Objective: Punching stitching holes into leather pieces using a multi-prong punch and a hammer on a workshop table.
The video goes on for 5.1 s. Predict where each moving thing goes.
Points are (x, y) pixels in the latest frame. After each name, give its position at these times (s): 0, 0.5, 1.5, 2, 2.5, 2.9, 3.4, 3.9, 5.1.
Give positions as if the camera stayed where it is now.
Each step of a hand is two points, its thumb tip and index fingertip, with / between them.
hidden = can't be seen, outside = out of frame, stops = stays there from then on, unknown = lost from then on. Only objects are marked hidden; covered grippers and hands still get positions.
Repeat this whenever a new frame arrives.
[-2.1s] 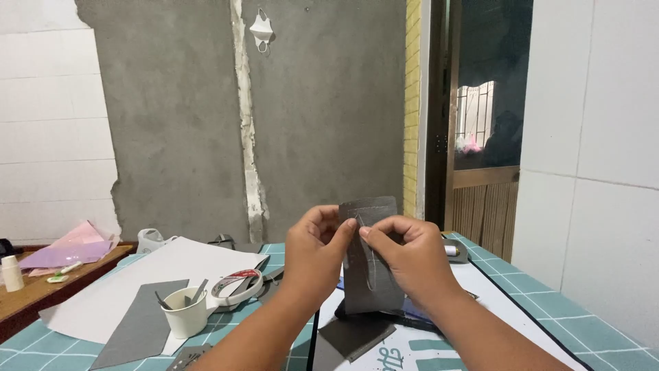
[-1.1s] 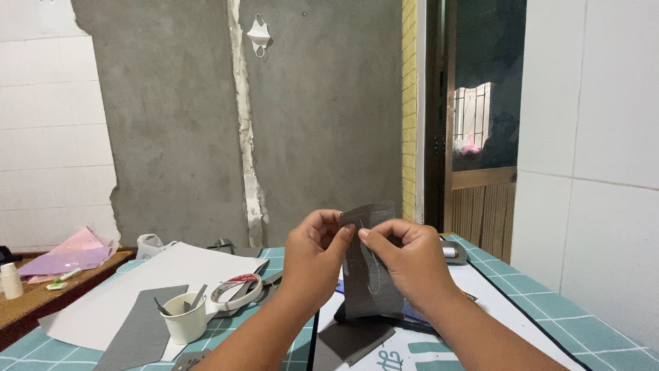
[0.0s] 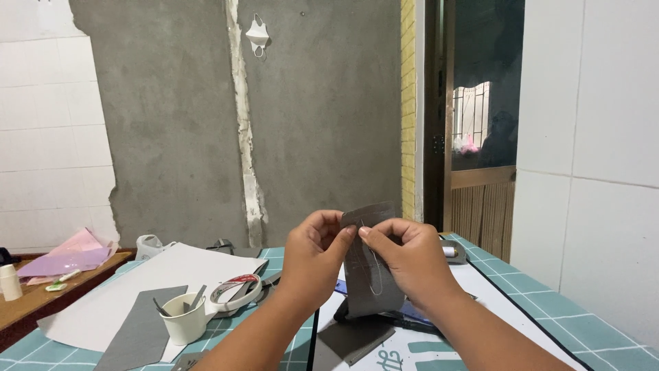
grey leather wallet panel with card pockets: (372, 262) (360, 223) (366, 224) (371, 223) (339, 282) (339, 285) (324, 261) stops
needle with white thread: (362, 226) hidden hidden hidden (359, 238) (362, 244) (415, 208) (428, 199) (398, 218)
left hand: (352, 228)/(354, 225) (337, 219)/(342, 222) (349, 227)/(350, 239) (348, 228)/(352, 233) (343, 223)/(346, 216) (351, 225)/(352, 218) (314, 207)/(320, 205) (317, 211)/(321, 208) (322, 213)/(326, 211)
right hand: (362, 230)/(362, 242) (359, 234)/(357, 209) (368, 245)/(360, 248) (367, 236)/(360, 227) (365, 241)/(362, 220) (360, 255)/(355, 236) (423, 209)/(411, 217) (448, 186)/(429, 203) (404, 215)/(392, 224)

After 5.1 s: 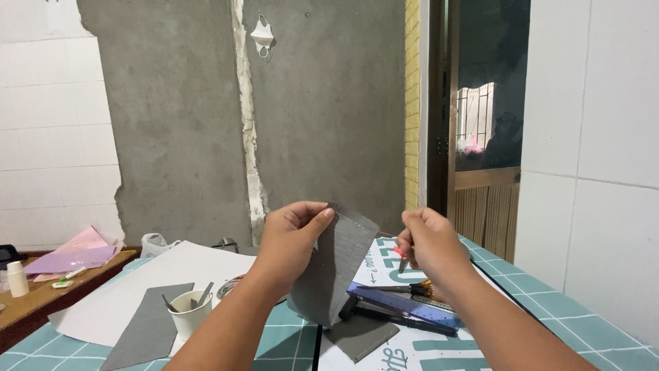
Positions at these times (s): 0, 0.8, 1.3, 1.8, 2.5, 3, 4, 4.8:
grey leather wallet panel with card pockets: (332, 263) (338, 265) (339, 214) (332, 213) (325, 196) (334, 196) (320, 187) (373, 278)
needle with white thread: (403, 217) (427, 232) (418, 215) (391, 231) (354, 253) (359, 240) (363, 238) hidden
left hand: (327, 212)/(331, 210) (349, 243)/(346, 207) (317, 220)/(327, 204) (326, 234)/(283, 184) (326, 215)/(288, 194) (339, 220)/(316, 217) (345, 227)/(335, 206) (347, 238)/(360, 254)
right hand: (408, 215)/(396, 223) (455, 206)/(445, 211) (433, 200)/(415, 207) (469, 187)/(455, 191) (373, 237)/(366, 231) (358, 247)/(358, 248) (361, 244)/(365, 250) (366, 253)/(370, 225)

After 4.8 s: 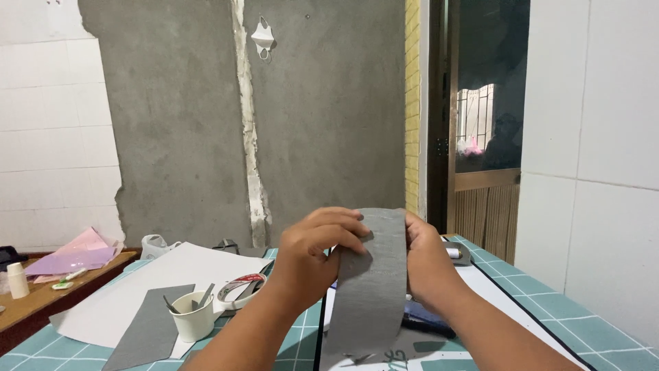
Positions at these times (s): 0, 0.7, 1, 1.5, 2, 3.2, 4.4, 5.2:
grey leather wallet panel with card pockets: (373, 278) (388, 279) (388, 282) (352, 245) (334, 203) (319, 196) (323, 190) (312, 183)
needle with white thread: hidden hidden (380, 220) (371, 229) (362, 239) (378, 219) (388, 239) (392, 238)
left hand: (347, 238)/(360, 254) (357, 237)/(372, 258) (356, 238)/(370, 258) (335, 232)/(342, 212) (355, 230)/(344, 208) (336, 215)/(319, 197) (332, 213)/(326, 197) (328, 206)/(320, 192)
right hand: (366, 253)/(370, 225) (382, 237)/(376, 223) (385, 233)/(377, 222) (386, 211)/(381, 230) (366, 241)/(365, 227) (408, 205)/(397, 210) (395, 239)/(387, 246) (410, 224)/(400, 230)

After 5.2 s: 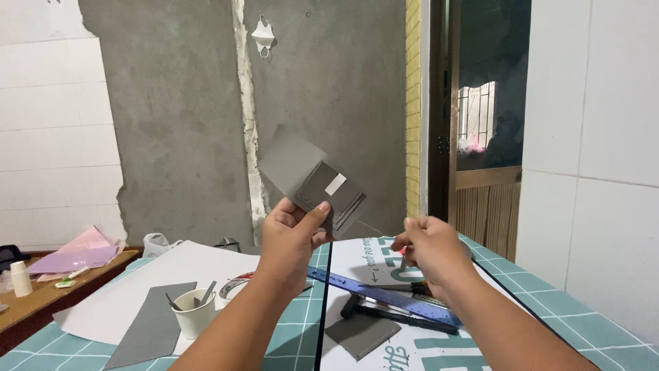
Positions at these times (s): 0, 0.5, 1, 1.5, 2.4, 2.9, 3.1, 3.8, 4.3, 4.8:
grey leather wallet panel with card pockets: (313, 181) (332, 189) (335, 189) (358, 208) (357, 211) (343, 220) (344, 219) (381, 226) (349, 245) (344, 248)
needle with white thread: (393, 236) (393, 233) (401, 232) hidden hidden hidden hidden hidden (359, 229) (338, 257)
left hand: (329, 204)/(321, 190) (341, 211)/(332, 190) (336, 215)/(326, 194) (358, 231)/(353, 204) (354, 229)/(353, 212) (370, 253)/(378, 242) (371, 249)/(379, 245) (362, 243)/(350, 222) (321, 213)/(326, 225) (316, 223)/(316, 238)
right hand: (411, 222)/(401, 228) (398, 223)/(395, 234) (410, 221)/(404, 228) (396, 215)/(384, 230) (386, 232)/(383, 243) (390, 218)/(387, 227) (393, 215)/(385, 227) (397, 209)/(398, 219) (389, 239)/(365, 232) (366, 263)/(341, 268)

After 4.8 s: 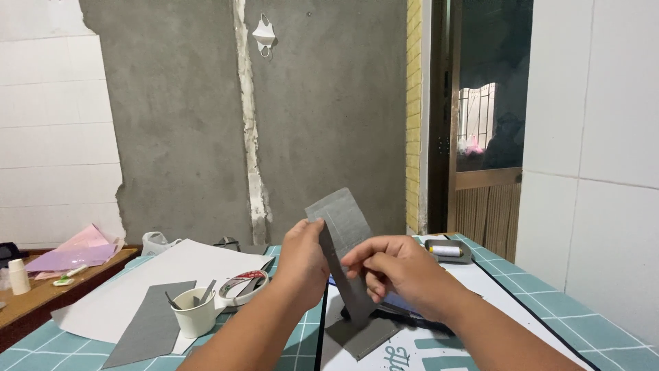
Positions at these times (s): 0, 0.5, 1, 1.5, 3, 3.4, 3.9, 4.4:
grey leather wallet panel with card pockets: (345, 247) (353, 257) (361, 262) (360, 263) (369, 273) (374, 224) stops
needle with white thread: (340, 256) (349, 257) (385, 231) (364, 229) (371, 222) hidden hidden hidden
left hand: (317, 221)/(317, 237) (338, 218)/(344, 218) (348, 220)/(356, 217) (344, 220)/(345, 208) (359, 227)/(359, 225) (341, 223)/(358, 222) (357, 227)/(357, 232) (353, 231)/(360, 226)
right hand: (367, 262)/(343, 267) (366, 256)/(356, 263) (393, 211)/(391, 215) (380, 221)/(381, 222) (379, 226)/(375, 238) (375, 230)/(363, 208) (372, 235)/(362, 211) (376, 230)/(361, 223)

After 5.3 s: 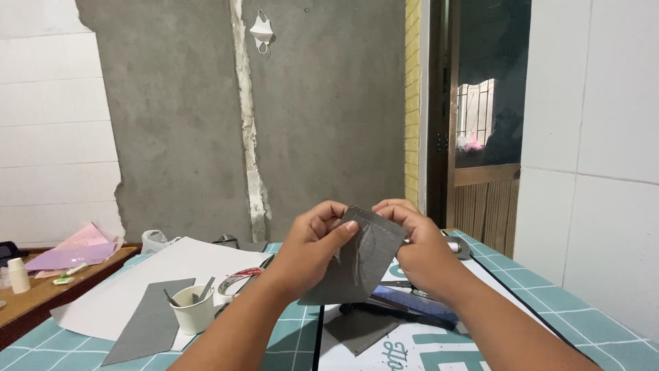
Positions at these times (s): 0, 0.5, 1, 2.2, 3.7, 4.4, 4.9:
grey leather wallet panel with card pockets: (355, 258) (335, 248) (327, 250) (334, 254) (326, 251) (370, 225) (360, 225)
needle with white thread: (362, 245) (421, 190) (363, 236) (400, 224) (403, 226) hidden hidden
left hand: (353, 222)/(361, 219) (328, 209)/(334, 205) (321, 208)/(328, 205) (333, 210)/(339, 208) (323, 224)/(329, 211) (357, 234)/(360, 240) (355, 231)/(356, 227)
right hand: (371, 242)/(371, 230) (453, 190)/(443, 190) (371, 238)/(368, 244) (411, 215)/(399, 218) (413, 215)/(406, 219) (393, 210)/(386, 222) (379, 218)/(372, 232)

